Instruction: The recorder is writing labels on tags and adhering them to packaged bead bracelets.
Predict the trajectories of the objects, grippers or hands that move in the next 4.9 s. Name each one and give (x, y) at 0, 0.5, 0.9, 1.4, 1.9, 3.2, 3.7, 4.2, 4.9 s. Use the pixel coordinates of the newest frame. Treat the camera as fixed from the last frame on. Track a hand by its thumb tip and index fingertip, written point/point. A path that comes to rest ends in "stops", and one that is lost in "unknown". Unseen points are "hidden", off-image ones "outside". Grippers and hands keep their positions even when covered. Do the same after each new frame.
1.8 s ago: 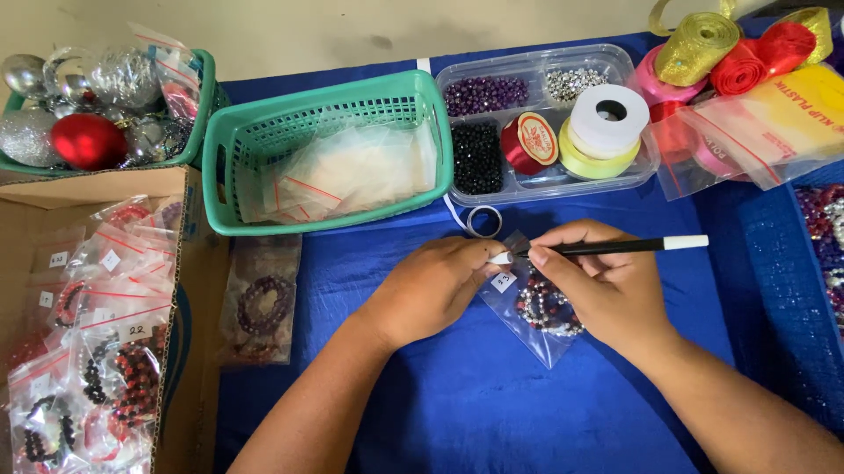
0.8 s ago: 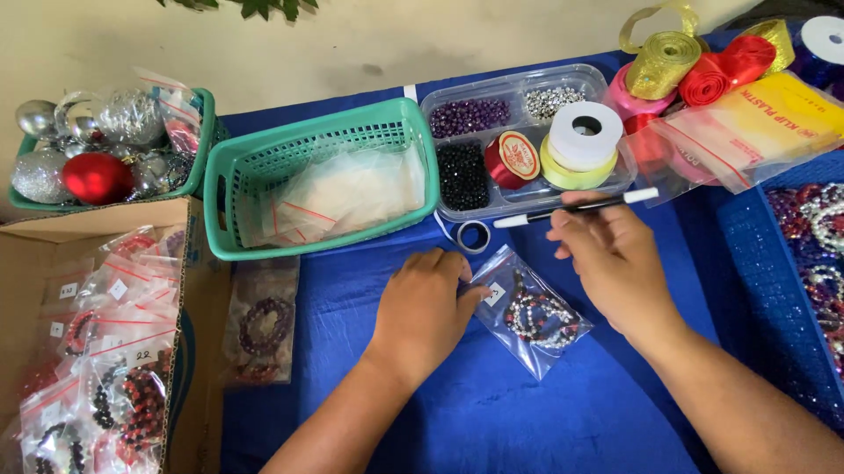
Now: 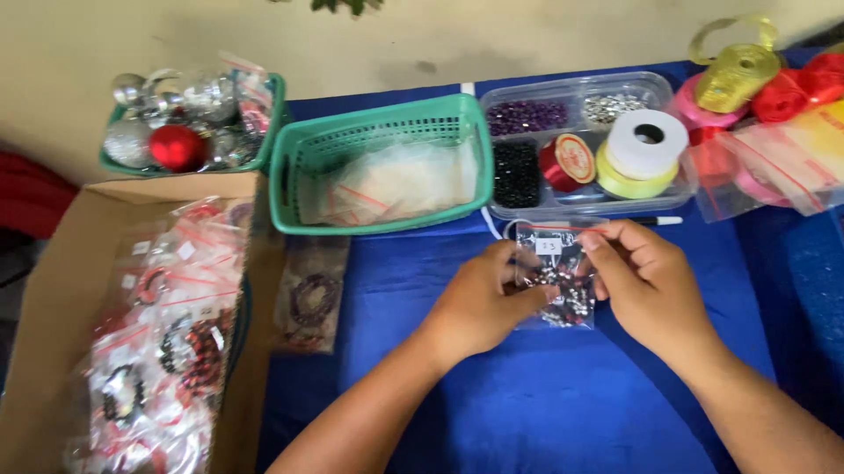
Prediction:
bag with silver and dark bead bracelet: (554, 276) (485, 285) (282, 356) (141, 324) stops
bag with purple bead bracelet: (314, 292) (314, 292) (314, 292) (307, 290) (390, 297) (529, 353) stops
small roll of white labels: (514, 232) (514, 232) (514, 232) (514, 232) (514, 232) (539, 241) (538, 243) (539, 241) (535, 234)
left hand: (556, 295)/(532, 264) (464, 325)/(428, 287) (215, 397)/(175, 347) (243, 370)/(159, 335) (350, 337)/(299, 300) (519, 261)/(514, 246) (527, 265)/(522, 257) (527, 265)/(523, 257) (529, 267)/(534, 259)
right hand: (588, 244)/(578, 247) (496, 318)/(525, 227) (247, 395)/(232, 356) (296, 353)/(281, 315) (405, 381)/(394, 328) (554, 265)/(553, 249) (556, 265)/(551, 251) (556, 265)/(551, 251) (549, 266)/(556, 242)

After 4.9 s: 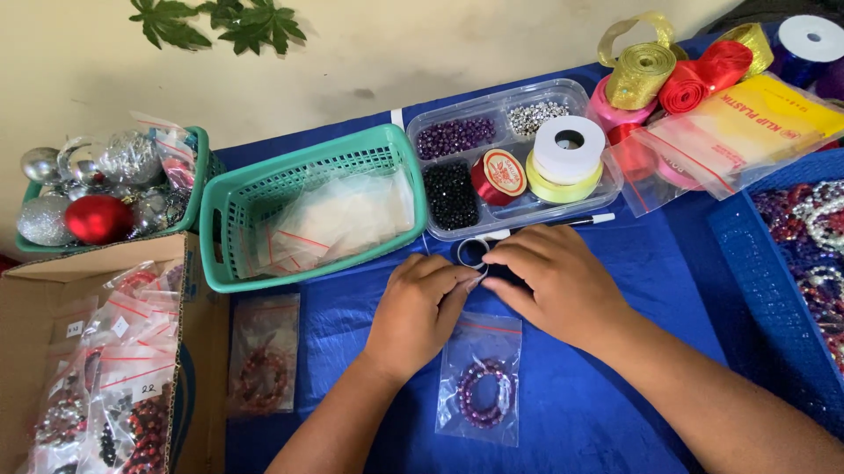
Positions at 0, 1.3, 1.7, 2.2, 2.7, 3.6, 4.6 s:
black marker pen with white end: (562, 224) (562, 224) (562, 224) (562, 224) (562, 224) (530, 247) (493, 216)
white pen cap: (494, 236) (494, 236) (494, 236) (494, 236) (494, 236) (503, 243) (440, 257)
bag with purple bead bracelet: (481, 382) (494, 370) (496, 359) (498, 360) (509, 336) (505, 343) (505, 343)
small white label sticker: hidden (490, 291) (470, 314) stops
left hand: (470, 288)/(474, 279) (475, 365)/(476, 320) (470, 358)/(462, 308) (470, 347)/(463, 305) (482, 327)/(460, 303) (455, 283)/(455, 265) (449, 265)/(458, 265)
right hand: (488, 285)/(492, 260) (501, 300)/(499, 287) (481, 329)/(477, 315) (483, 328)/(482, 319) (523, 258)/(524, 235) (520, 261)/(527, 246) (509, 281)/(516, 267)

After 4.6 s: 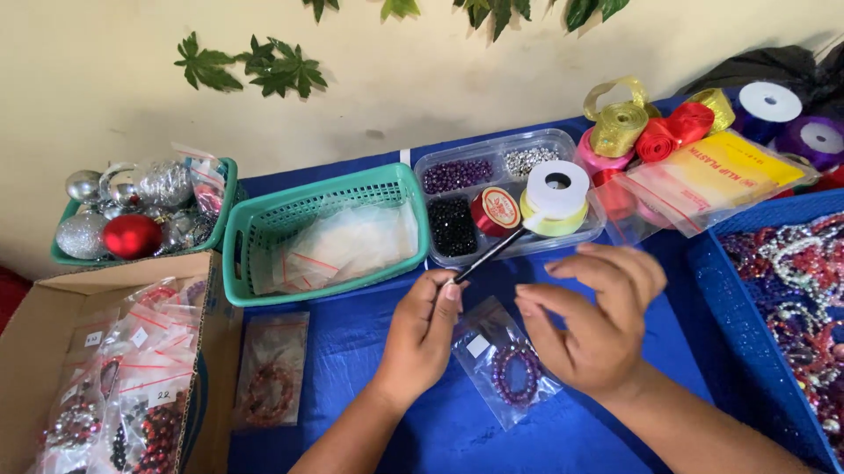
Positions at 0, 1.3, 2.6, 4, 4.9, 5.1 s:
black marker pen with white end: (498, 248) (570, 257) (514, 314) (524, 310) stops
white pen cap: (448, 283) (467, 329) (442, 333) (440, 323) stops
bag with purple bead bracelet: (508, 365) (508, 336) (491, 370) (492, 355) stops
left hand: (458, 290)/(465, 291) (480, 346)/(477, 321) (459, 354)/(466, 318) (459, 349)/(462, 321) (466, 356)/(476, 310) (466, 356)/(477, 309)
right hand: (514, 304)/(521, 290) (521, 278)/(516, 274) (478, 339)/(480, 334) (484, 327)/(488, 316) stops

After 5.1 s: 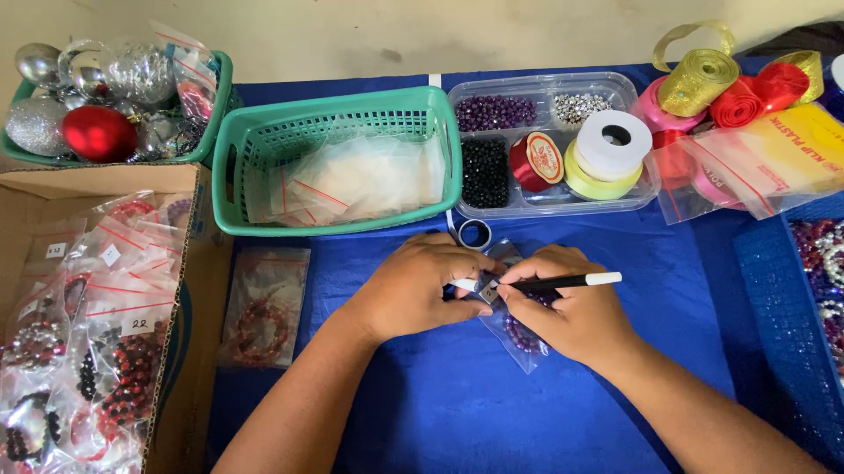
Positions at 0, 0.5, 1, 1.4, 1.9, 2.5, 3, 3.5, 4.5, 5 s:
black marker pen with white end: (557, 282) (566, 277) (612, 261) (587, 276) (621, 241) (582, 222) (559, 223) stops
white pen cap: (463, 283) (465, 282) (494, 268) (511, 258) (532, 247) (514, 229) (504, 228) stops
bag with purple bead bracelet: (520, 325) (520, 325) (529, 307) (533, 313) (533, 313) (533, 313) (529, 322) (532, 319) (388, 290) (113, 377)
small white label sticker: (489, 292) (489, 292) (489, 292) (489, 292) (489, 292) (489, 292) (495, 297) (507, 289) (368, 267) (194, 322)
left hand: (485, 322)/(501, 273) (478, 316)/(496, 274) (494, 287)/(497, 267) (499, 294)/(506, 277) (505, 272)/(481, 250) (481, 284)/(454, 273) (489, 287)/(483, 278) (504, 284)/(501, 272) (349, 374)/(306, 314) outside
right hand: (503, 295)/(509, 284) (510, 294)/(515, 286) (543, 268)/(545, 258) (520, 280)/(518, 270) (590, 229)/(594, 240) (589, 228)/(575, 216) (538, 272)/(529, 254) (540, 267)/(535, 269) (422, 330)/(415, 248) (35, 448)/outside

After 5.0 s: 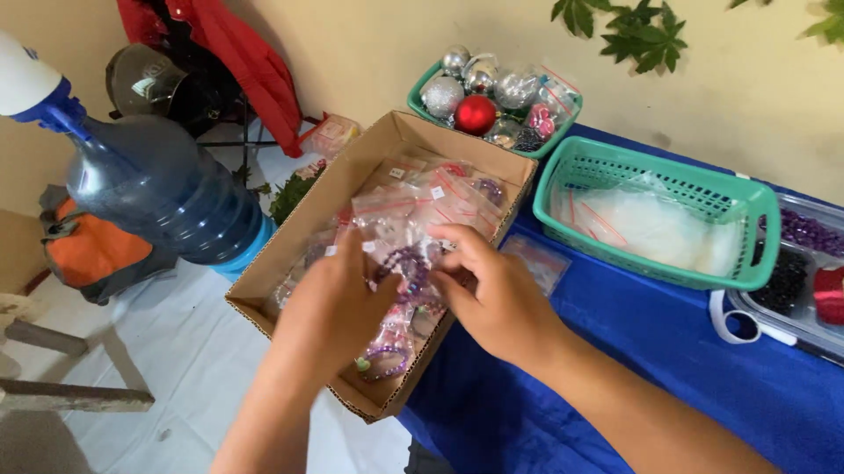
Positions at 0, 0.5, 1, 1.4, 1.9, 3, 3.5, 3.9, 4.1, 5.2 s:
bag with purple bead bracelet: (402, 263) (345, 250) stops
bag with red and black bead bracelet: (534, 266) (500, 287) (549, 302) (673, 367) (832, 422) stops
small roll of white labels: (740, 325) (740, 325) (740, 325) (740, 325) (742, 307) (791, 340) (804, 338) (806, 333) (806, 332) (840, 334)
small white label sticker: (480, 255) (357, 233) stops
left hand: (399, 282)/(366, 244) (428, 294)/(385, 247) (526, 331)/(501, 290) (643, 345)/(625, 298) (763, 339)/(761, 318) (784, 356)/(778, 344) (784, 358)/(786, 350) (781, 361)/(803, 359) (778, 363)/(807, 360) (784, 345)/(806, 339)
right hand: (434, 277)/(432, 232) (509, 298)/(516, 283) (562, 356)/(573, 293) (670, 413)/(676, 355) (828, 368)/(837, 343) (815, 380)/(815, 350) (826, 367)/outside (808, 373)/(838, 348) (808, 375)/(831, 348) outside

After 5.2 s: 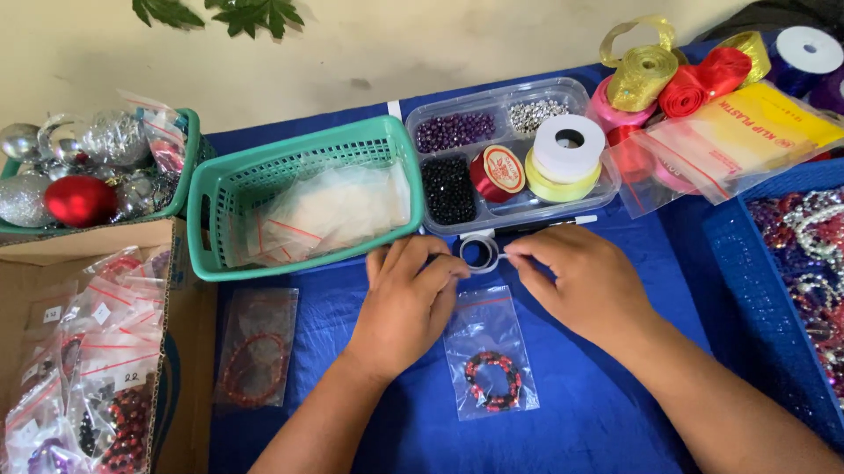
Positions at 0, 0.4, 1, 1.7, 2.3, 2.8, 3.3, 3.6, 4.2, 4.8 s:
black marker pen with white end: (533, 226) (533, 226) (533, 226) (533, 226) (533, 226) (533, 226) (517, 248) (511, 256) (521, 226) (640, 231)
white pen cap: (477, 233) (477, 233) (477, 233) (477, 233) (477, 233) (477, 233) (481, 254) (483, 258) (455, 260) (463, 280)
bag with red and black bead bracelet: (489, 355) (489, 355) (489, 361) (506, 355) (514, 342) stops
small white label sticker: (504, 255) (505, 258) (503, 265) (496, 293) (489, 316) stops
left hand: (455, 285)/(462, 273) (484, 326)/(492, 273) (472, 363)/(485, 311) (489, 355)/(483, 289) (481, 329)/(477, 297) (490, 324)/(490, 268) (441, 284)/(460, 247) (462, 288)/(468, 251) (462, 278)/(452, 256) (475, 303)/(458, 284)
right hand: (513, 267)/(511, 249) (514, 269)/(511, 256) (521, 275)/(519, 260) (490, 323)/(489, 310) (527, 266)/(524, 239) (527, 257)/(533, 236) (521, 264)/(525, 240) (518, 269)/(519, 250) (534, 251)/(582, 205) (560, 232)/(550, 226)

